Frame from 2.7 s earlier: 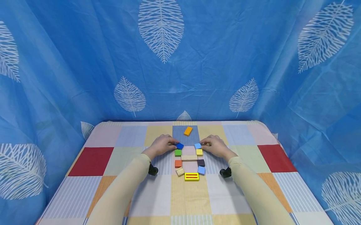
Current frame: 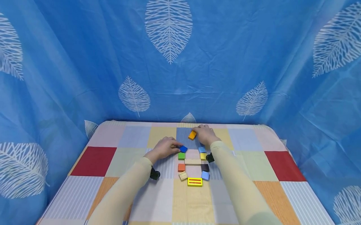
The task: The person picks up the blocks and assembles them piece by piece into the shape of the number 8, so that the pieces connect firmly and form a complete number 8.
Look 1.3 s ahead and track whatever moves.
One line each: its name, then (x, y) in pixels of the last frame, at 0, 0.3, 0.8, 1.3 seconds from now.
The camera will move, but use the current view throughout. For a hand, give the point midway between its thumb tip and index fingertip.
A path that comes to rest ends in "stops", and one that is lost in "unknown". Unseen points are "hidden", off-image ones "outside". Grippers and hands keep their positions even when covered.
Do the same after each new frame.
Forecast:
right hand: (196, 132) (198, 135) (201, 137) (200, 140)

